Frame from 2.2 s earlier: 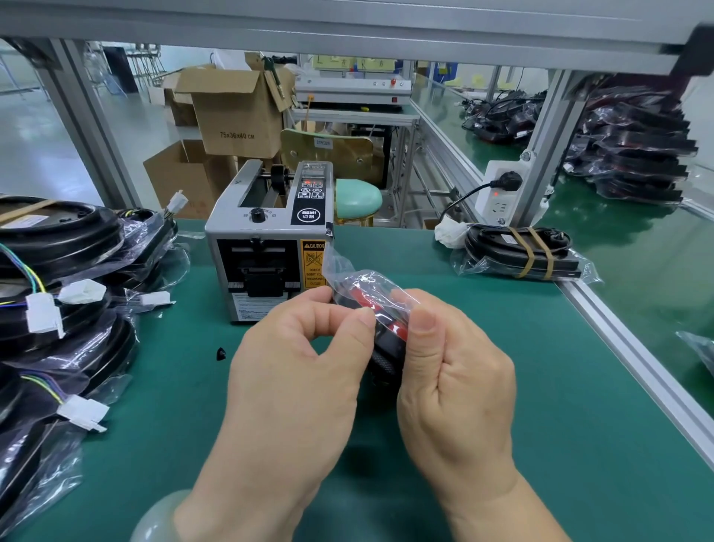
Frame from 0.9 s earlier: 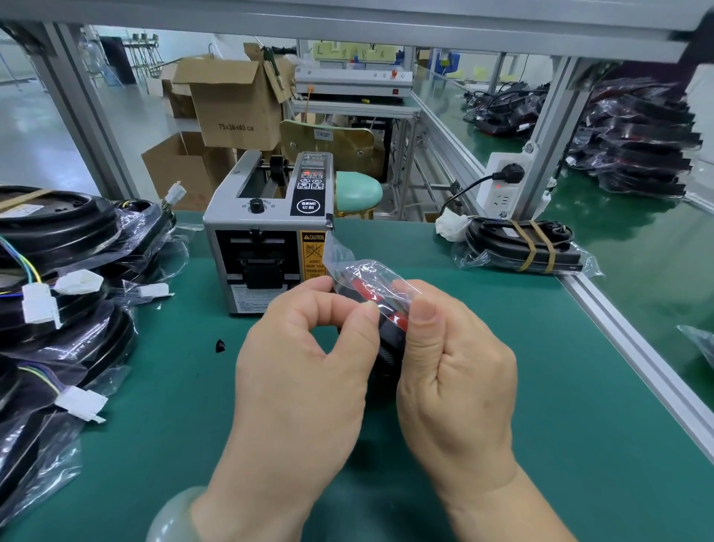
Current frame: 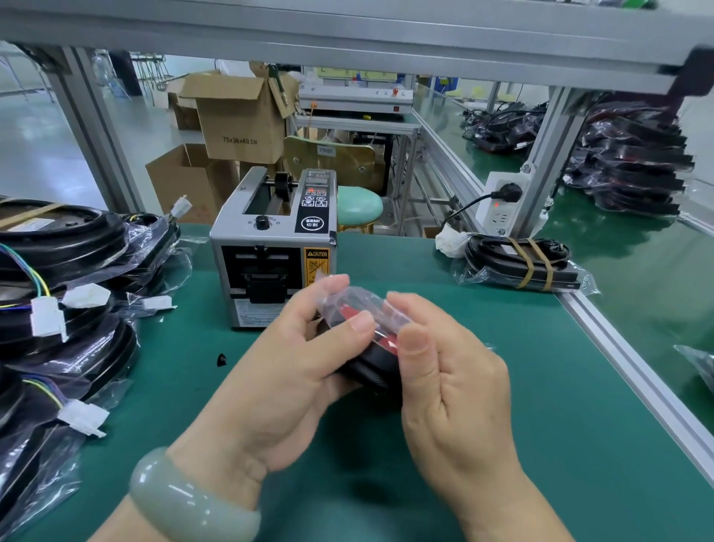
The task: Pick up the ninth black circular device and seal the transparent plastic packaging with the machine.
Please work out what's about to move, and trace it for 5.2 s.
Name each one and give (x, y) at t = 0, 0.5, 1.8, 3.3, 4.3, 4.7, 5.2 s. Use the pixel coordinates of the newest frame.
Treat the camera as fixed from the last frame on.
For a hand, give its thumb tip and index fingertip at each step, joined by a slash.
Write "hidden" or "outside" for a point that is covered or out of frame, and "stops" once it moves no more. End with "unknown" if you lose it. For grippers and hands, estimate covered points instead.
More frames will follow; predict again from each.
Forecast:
black oval device with clear plastic and rubber bands: (366, 341) (381, 348) (397, 348) stops
left hand: (367, 327)/(359, 277) (305, 312)/(359, 335) (262, 266)/(262, 271) (366, 313)/(370, 324) (369, 313)/(377, 335) (367, 313)/(370, 335) (368, 316)/(377, 334)
right hand: (421, 316)/(381, 291) (399, 400)/(401, 315) (399, 396)/(421, 334) (391, 378)/(426, 339) stops

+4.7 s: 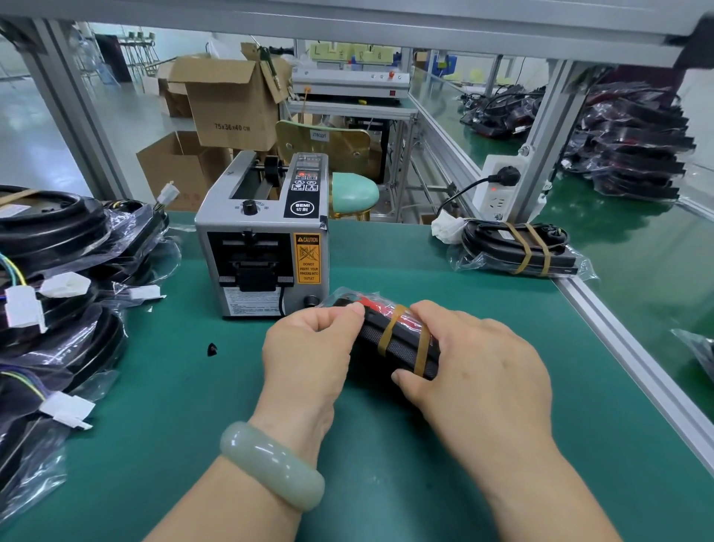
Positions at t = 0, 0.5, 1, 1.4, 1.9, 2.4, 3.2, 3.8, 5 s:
black oval device with clear plastic and rubber bands: (393, 335) (395, 334) (393, 334) (393, 334) (396, 334) (396, 335) (415, 330) stops
left hand: (359, 300)/(362, 322) (360, 302)/(369, 321) (363, 303)/(369, 319) (368, 303)/(364, 317) (365, 292)/(350, 283) (374, 299)/(359, 287) (347, 284)/(347, 304) (254, 261)/(255, 264) (254, 262)/(254, 268)
right hand: (384, 368)/(415, 325) (385, 369)/(415, 326) (385, 368)/(416, 327) (385, 368)/(416, 329) (389, 365)/(415, 320) (393, 367)/(414, 321) (450, 383)/(453, 318) (440, 367)/(444, 300) (438, 374)/(443, 306)

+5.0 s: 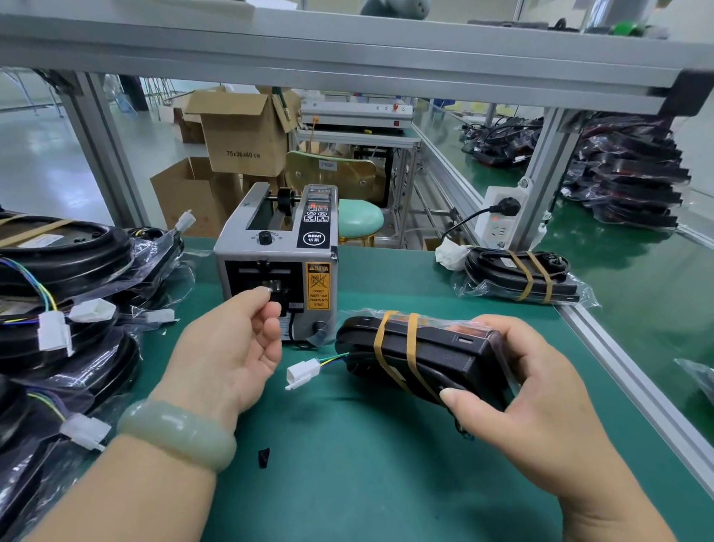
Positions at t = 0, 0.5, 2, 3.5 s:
black oval device with clear plastic and rubber bands: (422, 358) (402, 362) (391, 373) (386, 370)
left hand: (268, 289)/(268, 295) (374, 360)/(354, 373) (389, 375)/(403, 379) (404, 339)/(368, 332)
right hand: (445, 401)/(448, 335) (424, 418)/(429, 352) (388, 430)/(388, 358) (389, 425)/(383, 354)

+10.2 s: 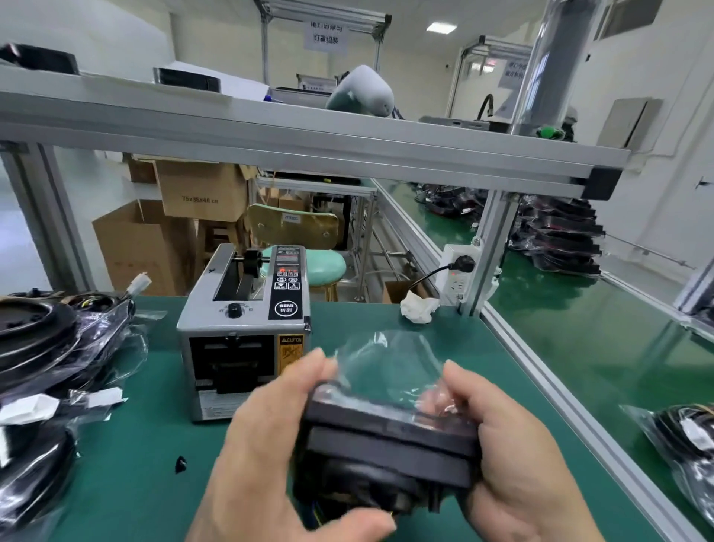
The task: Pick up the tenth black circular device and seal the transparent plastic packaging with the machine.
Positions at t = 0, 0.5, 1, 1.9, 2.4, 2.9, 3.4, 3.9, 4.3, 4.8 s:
black oval device with clear plastic and rubber bands: (386, 447) (347, 445) (377, 435) (386, 436) (389, 437) (380, 444) (391, 435) stops
left hand: (370, 394)/(359, 370) outside/(319, 356) (347, 476)/(310, 376) (223, 367)/(242, 364) (233, 361)/(238, 360) (231, 350)/(227, 358) (253, 371)/(248, 386) (333, 401)/(355, 386) (345, 393)/(375, 401) (351, 396)/(383, 412)
right hand: (438, 373)/(434, 405) (353, 528)/(375, 389) (373, 526)/(375, 489) (370, 501)/(397, 395) (369, 501)/(395, 399) (358, 504)/(385, 403) (372, 496)/(401, 392) (369, 494)/(395, 401) (368, 486)/(394, 400) (368, 489)/(400, 399)

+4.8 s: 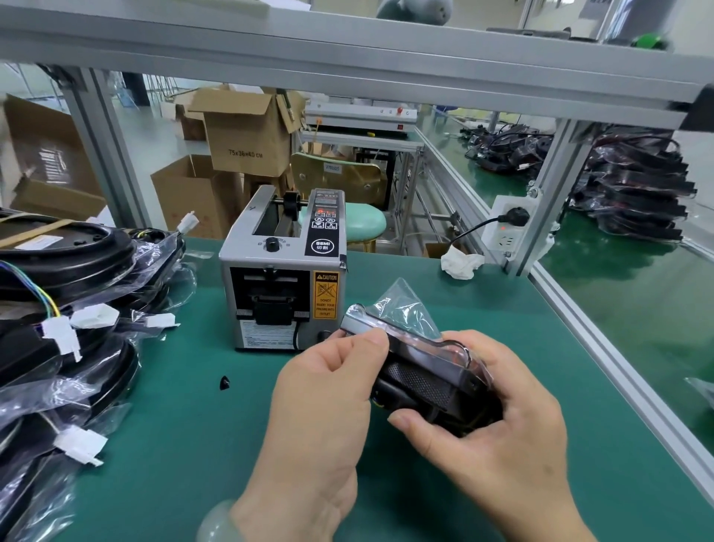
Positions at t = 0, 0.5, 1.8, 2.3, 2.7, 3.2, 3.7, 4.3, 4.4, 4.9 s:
black oval device with clear plastic and rubber bands: (422, 371) (422, 371) (399, 378) (402, 386) (412, 379) (408, 376) stops
left hand: (383, 328)/(416, 344) (390, 328)/(397, 344) (360, 329)/(374, 330) (335, 338)/(365, 347) (307, 343)/(311, 338) (272, 304)/(281, 304) (273, 298)/(283, 296) (271, 297)/(279, 293) (272, 298)/(278, 294) (271, 285)/(272, 292)
right hand: (395, 415)/(435, 332) (397, 413)/(436, 327) (390, 470)/(445, 288) (422, 449)/(422, 366) (409, 439)/(411, 355) (404, 436)/(411, 356) stops

